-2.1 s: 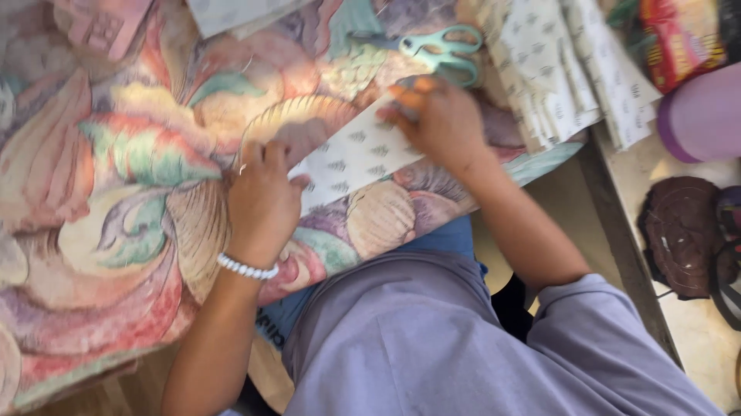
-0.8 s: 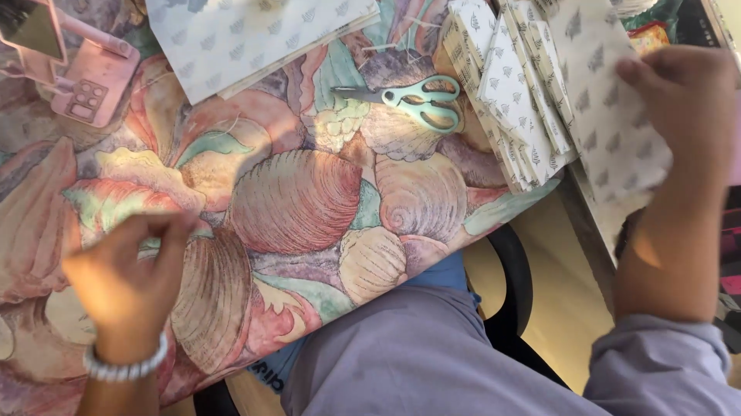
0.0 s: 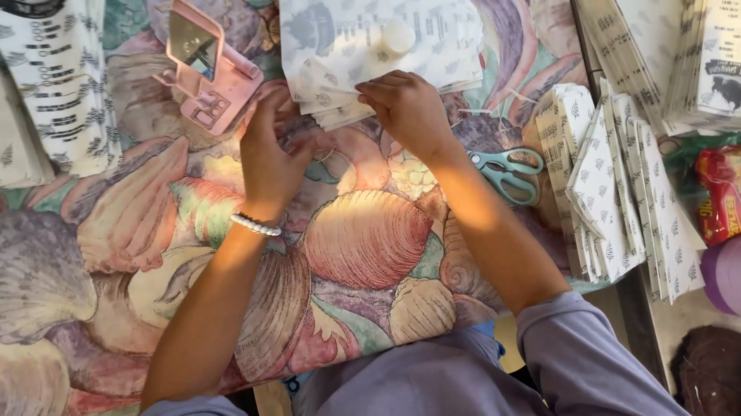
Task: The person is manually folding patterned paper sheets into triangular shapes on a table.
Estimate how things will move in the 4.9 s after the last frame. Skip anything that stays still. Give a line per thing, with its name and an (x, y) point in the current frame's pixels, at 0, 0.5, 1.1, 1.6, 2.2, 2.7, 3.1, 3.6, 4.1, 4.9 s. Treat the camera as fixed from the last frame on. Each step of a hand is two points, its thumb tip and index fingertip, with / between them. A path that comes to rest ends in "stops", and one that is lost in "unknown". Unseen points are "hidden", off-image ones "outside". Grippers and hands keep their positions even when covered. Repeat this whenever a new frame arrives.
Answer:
white patterned paper sheet with logo: (380, 49) (380, 43) (375, 51) (379, 55) (357, 71) (282, 177) (329, 247) (348, 266) (359, 264) (379, 260)
left hand: (323, 134)/(292, 91) (315, 113)/(318, 99) (310, 90)/(319, 75) (342, 104)/(343, 97) (306, 72)/(306, 83) (214, 234)/(183, 187) (258, 261)/(253, 239) (282, 282)/(278, 273) (280, 279)/(278, 276) (295, 288)/(300, 281)
right hand: (360, 96)/(354, 93) (377, 73)/(378, 42) (350, 92)/(351, 54) (358, 79)/(361, 50) (377, 56)/(387, 34) (416, 88)/(394, 27) (425, 233)/(421, 161) (435, 265)/(453, 200) (450, 244)/(461, 206) (468, 245)/(481, 237)

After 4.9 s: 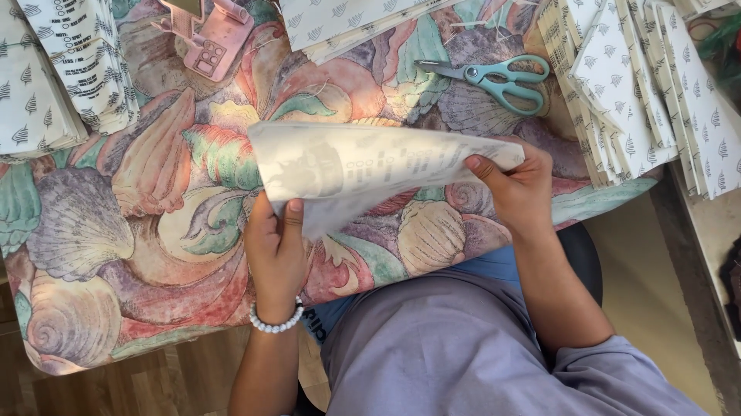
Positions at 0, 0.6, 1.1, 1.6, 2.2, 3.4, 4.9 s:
white patterned paper sheet with logo: (370, 171) (369, 185) (386, 162) (386, 160) (381, 150) (357, 163) (390, 193)
left hand: (288, 195)/(295, 193) (288, 206)/(282, 197) (301, 209)/(305, 196) (291, 197)/(298, 191) (289, 188)/(298, 184) (289, 195)/(297, 188) (317, 168)/(326, 159)
right hand: (464, 155)/(477, 146) (461, 161)/(476, 154) (460, 165)/(481, 149) (456, 160)/(475, 142) (457, 139)/(471, 107) (407, 126)/(407, 123) (402, 146)/(369, 144)

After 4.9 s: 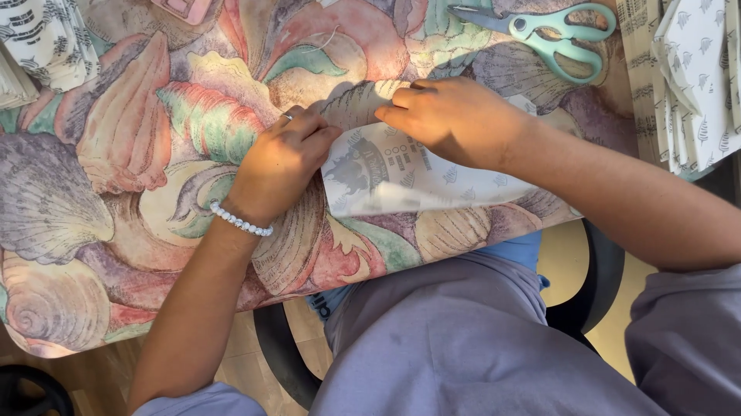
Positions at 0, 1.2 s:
white patterned paper sheet with logo: (411, 173) (412, 193)
left hand: (326, 140)/(337, 131) (293, 150)/(306, 138)
right hand: (428, 116)/(389, 111) (416, 130)/(358, 130)

